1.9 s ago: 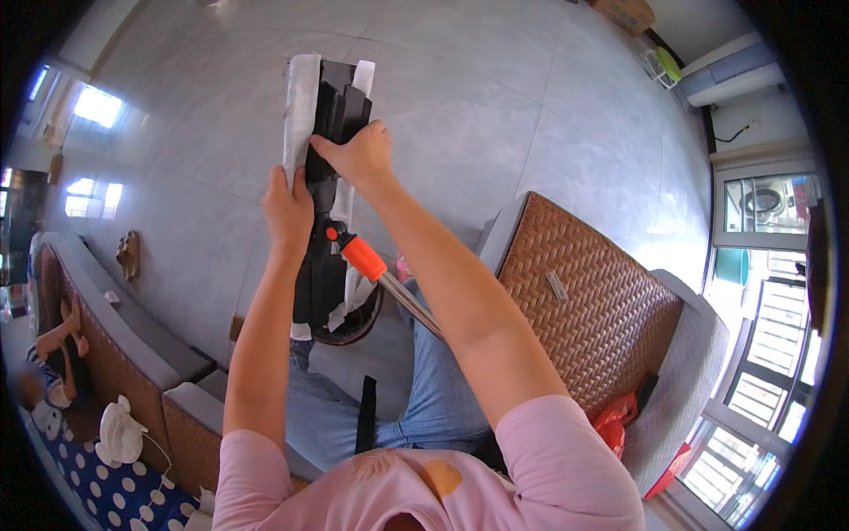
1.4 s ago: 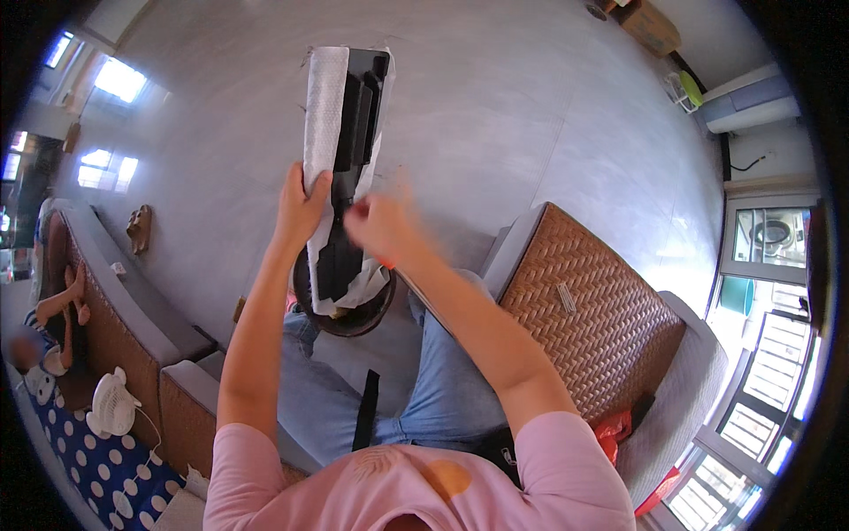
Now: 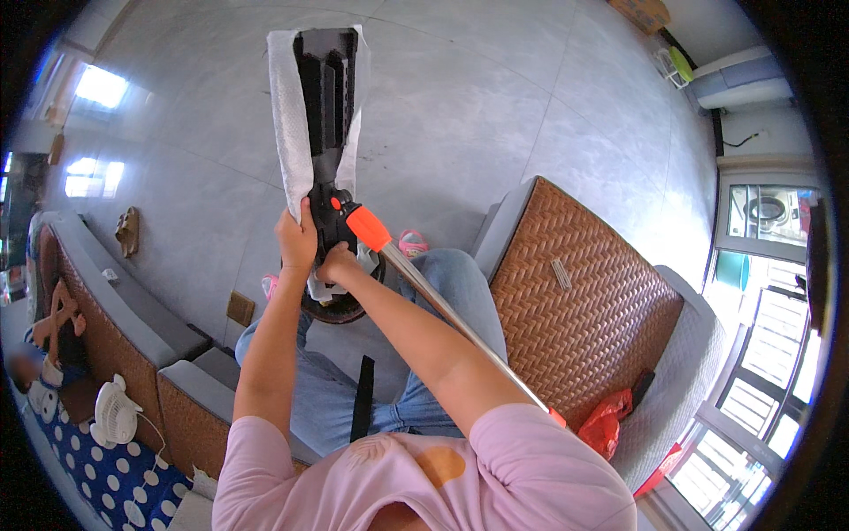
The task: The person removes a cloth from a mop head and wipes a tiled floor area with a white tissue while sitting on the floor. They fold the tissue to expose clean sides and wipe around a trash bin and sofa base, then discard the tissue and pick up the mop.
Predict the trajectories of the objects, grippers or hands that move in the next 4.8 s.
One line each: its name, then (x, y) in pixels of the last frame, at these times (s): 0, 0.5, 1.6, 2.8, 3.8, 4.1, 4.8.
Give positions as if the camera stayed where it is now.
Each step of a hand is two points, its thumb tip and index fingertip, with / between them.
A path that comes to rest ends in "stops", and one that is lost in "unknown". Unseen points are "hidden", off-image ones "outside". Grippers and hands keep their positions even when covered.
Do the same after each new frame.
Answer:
flat mop with black head and orange-trimmed metal handle: (363, 223) (365, 222) (365, 223) (365, 220) (425, 160) (502, 127) (593, 144)
white disposable mop cloth: (292, 153) (298, 152) (298, 153) (282, 193) (313, 206) (315, 203) (278, 179)
left hand: (306, 197)/(304, 206) (308, 200)/(304, 207) (308, 200)/(305, 209) (275, 222)/(274, 221) (262, 151)/(271, 151) (254, 145)/(265, 147) (219, 176)/(226, 183)
right hand: (316, 272)/(345, 249) (323, 274)/(352, 225) (327, 264)/(358, 236) (372, 246)/(384, 231) (447, 168)/(435, 194) (527, 131)/(504, 155) (592, 167)/(599, 163)

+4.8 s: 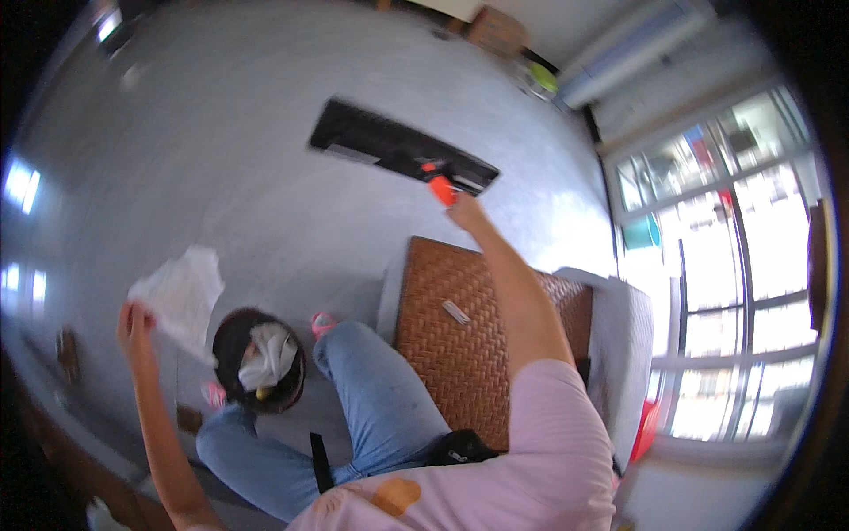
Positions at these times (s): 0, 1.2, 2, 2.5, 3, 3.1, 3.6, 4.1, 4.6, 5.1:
flat mop with black head and orange-trimmed metal handle: (442, 189) (503, 251) (526, 276) stops
white disposable mop cloth: (183, 297) (206, 292) (242, 277) (231, 275) (248, 264) (241, 263) (225, 282) (218, 275) (228, 285) (231, 318)
left hand: (136, 302)/(143, 307) (136, 268)/(139, 265) (196, 254)/(191, 254) (170, 259)/(173, 271) (189, 261)/(194, 269) (187, 259)/(192, 267) (175, 257)/(181, 264) (165, 270)/(169, 278) (164, 268)/(170, 276) (173, 346)/(168, 344)
right hand: (446, 209)/(453, 202) (510, 270)/(513, 269) (483, 272)/(485, 262) (290, 261)/(291, 260) (306, 233)/(304, 229) (303, 242)/(301, 237) (279, 282)/(275, 269) (281, 274)/(276, 260) (276, 279)/(273, 260) (278, 353)/(276, 341)

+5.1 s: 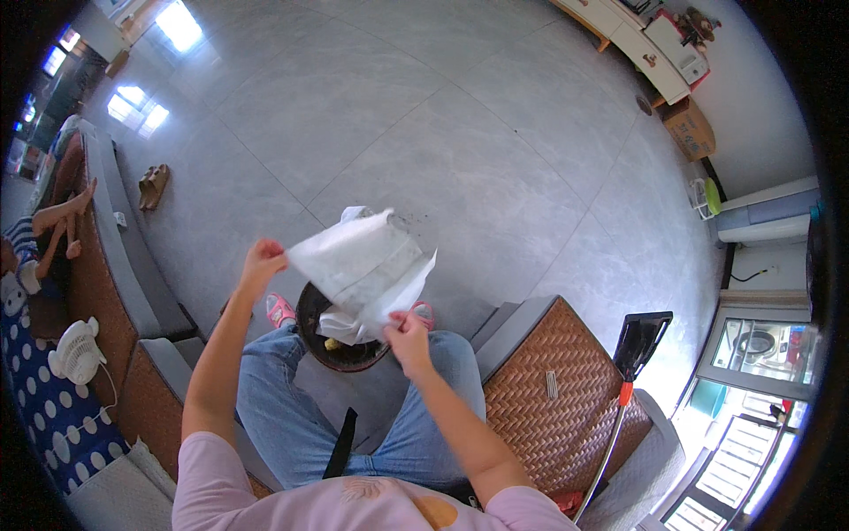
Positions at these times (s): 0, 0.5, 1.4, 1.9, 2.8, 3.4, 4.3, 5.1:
white disposable mop cloth: (362, 268) (358, 296) (352, 300) (359, 285) (355, 297) (354, 279) (369, 292) (443, 270)
round trash bin with brown rim and black liner: (344, 332) (344, 332) (344, 332) (344, 332) (344, 332) (344, 332) (344, 332) (349, 301)
left hand: (285, 255)/(281, 250) (321, 347)/(338, 323) (309, 297)/(309, 292) (323, 324)/(329, 312) (318, 314)/(319, 304) (300, 246)/(310, 253) (320, 297)/(320, 287) (321, 336)/(319, 330)
right hand: (386, 327)/(390, 315) (368, 355)/(370, 346) (394, 294)/(394, 285) (361, 333)/(364, 328) (365, 317)/(366, 311) (416, 254)/(413, 258) (404, 312)/(408, 293) (472, 273)/(473, 276)

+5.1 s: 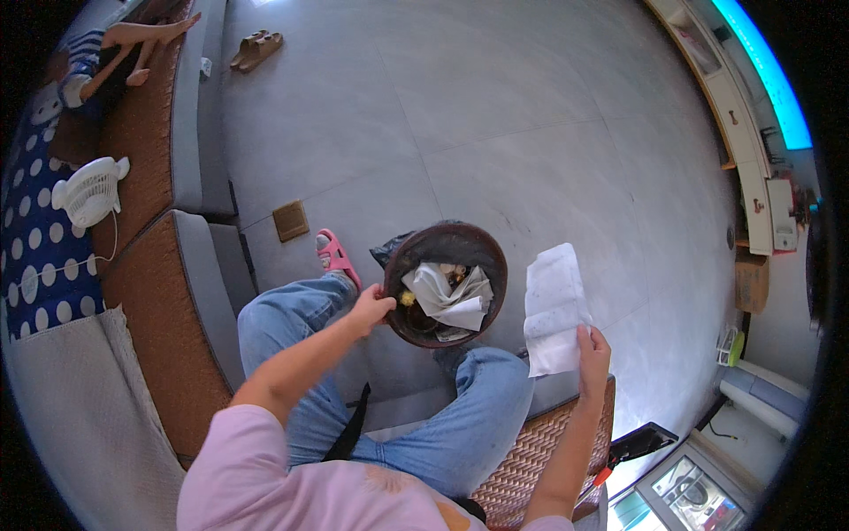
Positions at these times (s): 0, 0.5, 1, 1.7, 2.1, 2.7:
white disposable mop cloth: (556, 309) (530, 274) (501, 244) (452, 206) (505, 280) (522, 333)
round trash bin with brown rim and black liner: (444, 284) (365, 91) (361, 81) (351, 82) stops
left hand: (395, 302)/(393, 294) (331, 133)/(331, 138) (319, 109)/(320, 115) (429, 204)/(433, 206) (441, 193)/(455, 191) (385, 174)/(397, 172)
right hand: (581, 329)/(577, 329) (555, 290)/(554, 289) (505, 255)/(509, 257) (450, 230)/(456, 217) (507, 290)/(505, 290) (519, 328)/(530, 338)

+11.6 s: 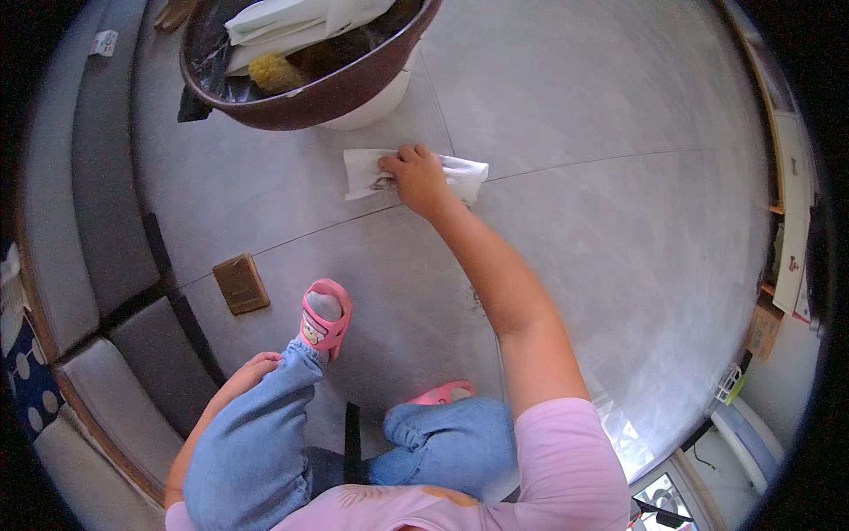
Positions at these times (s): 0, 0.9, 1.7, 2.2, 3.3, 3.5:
white disposable mop cloth: (415, 174) (420, 245) (168, 279) (216, 223) (260, 199) (156, 204)
left hand: (278, 363)/(285, 359) (409, 258)/(422, 245) (166, 284)/(168, 276) (224, 242)/(217, 238) (249, 217)/(249, 211) (154, 210)/(152, 211)
right hand: (397, 179)/(388, 169) (527, 322)/(519, 311) (506, 342)/(497, 335) (484, 351)/(477, 344) (474, 332)/(468, 326) (475, 334)/(469, 329)

